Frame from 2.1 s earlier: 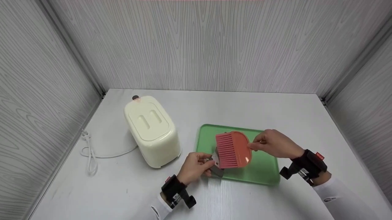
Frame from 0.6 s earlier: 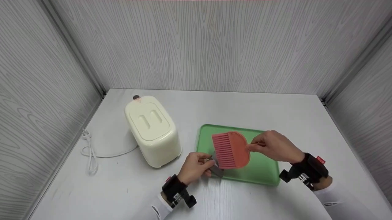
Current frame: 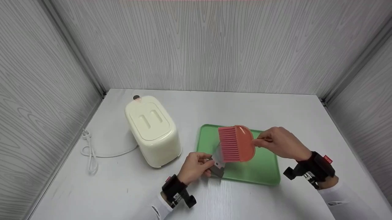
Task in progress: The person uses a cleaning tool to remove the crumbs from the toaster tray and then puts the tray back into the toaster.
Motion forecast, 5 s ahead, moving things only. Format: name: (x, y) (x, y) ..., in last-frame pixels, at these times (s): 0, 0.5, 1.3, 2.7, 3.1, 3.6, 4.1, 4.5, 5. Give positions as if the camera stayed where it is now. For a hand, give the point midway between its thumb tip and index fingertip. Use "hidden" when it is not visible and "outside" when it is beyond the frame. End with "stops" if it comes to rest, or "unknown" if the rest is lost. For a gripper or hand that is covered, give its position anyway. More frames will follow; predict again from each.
orange hand brush with pink bristles: (238, 144) (238, 147) (244, 142) (240, 140) (246, 140) (247, 132) (235, 135) (240, 130) (246, 128)
right hand: (252, 144) (251, 147) (261, 142) (257, 140) (263, 139) (262, 133) (250, 137) (253, 134) (258, 133)

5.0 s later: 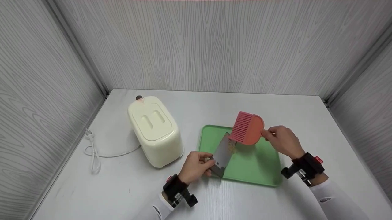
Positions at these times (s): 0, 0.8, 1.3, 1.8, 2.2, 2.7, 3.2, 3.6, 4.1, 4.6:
orange hand brush with pink bristles: (248, 129) (247, 131) (255, 133) (247, 142) (247, 145) (253, 139) (258, 137) (246, 132) (240, 134) (245, 138)
right hand: (260, 134) (259, 134) (268, 136) (265, 143) (263, 146) (268, 143) (273, 140) (263, 135) (257, 137) (261, 140)

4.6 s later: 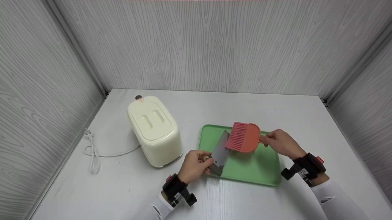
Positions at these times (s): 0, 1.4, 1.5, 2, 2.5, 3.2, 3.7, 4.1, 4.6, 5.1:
orange hand brush with pink bristles: (244, 137) (246, 140) (243, 142) (243, 144) (246, 139) (251, 131) (244, 124) (243, 127) (248, 132) (254, 131)
right hand: (260, 139) (261, 144) (259, 146) (261, 147) (262, 144) (264, 138) (256, 130) (256, 133) (262, 138) (269, 139)

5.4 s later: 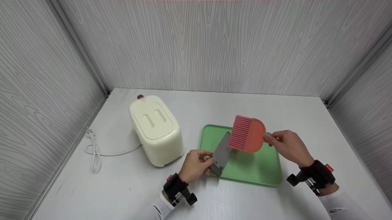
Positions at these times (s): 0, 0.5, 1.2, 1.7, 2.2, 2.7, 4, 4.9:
orange hand brush with pink bristles: (249, 134) (244, 140) (252, 136) (255, 131) (248, 127) (247, 134) (238, 143) (245, 147)
right hand: (263, 139) (258, 143) (264, 141) (267, 137) (260, 134) (258, 139) (259, 147) (266, 148)

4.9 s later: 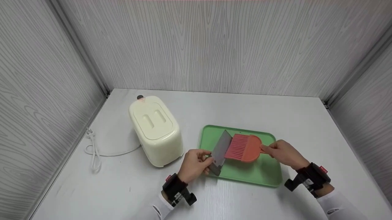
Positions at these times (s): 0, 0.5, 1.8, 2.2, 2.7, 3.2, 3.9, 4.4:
orange hand brush with pink bristles: (245, 148) (250, 145) (251, 136) (252, 130) (247, 129) (248, 136) (246, 137) (244, 136)
right hand: (265, 148) (269, 148) (261, 143) (262, 137) (258, 137) (260, 142) (258, 144) (256, 144)

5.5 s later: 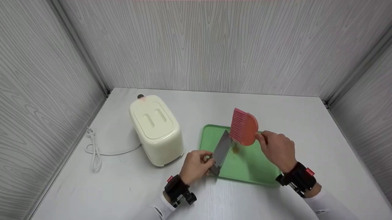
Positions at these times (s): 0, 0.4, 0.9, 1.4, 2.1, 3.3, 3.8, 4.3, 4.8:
orange hand brush with pink bristles: (244, 128) (244, 133) (250, 133) (242, 145) (241, 143) (252, 131) (242, 127) (244, 135) (250, 135)
right hand: (256, 138) (257, 141) (264, 142) (254, 151) (254, 151) (264, 142) (254, 138) (257, 144) (263, 143)

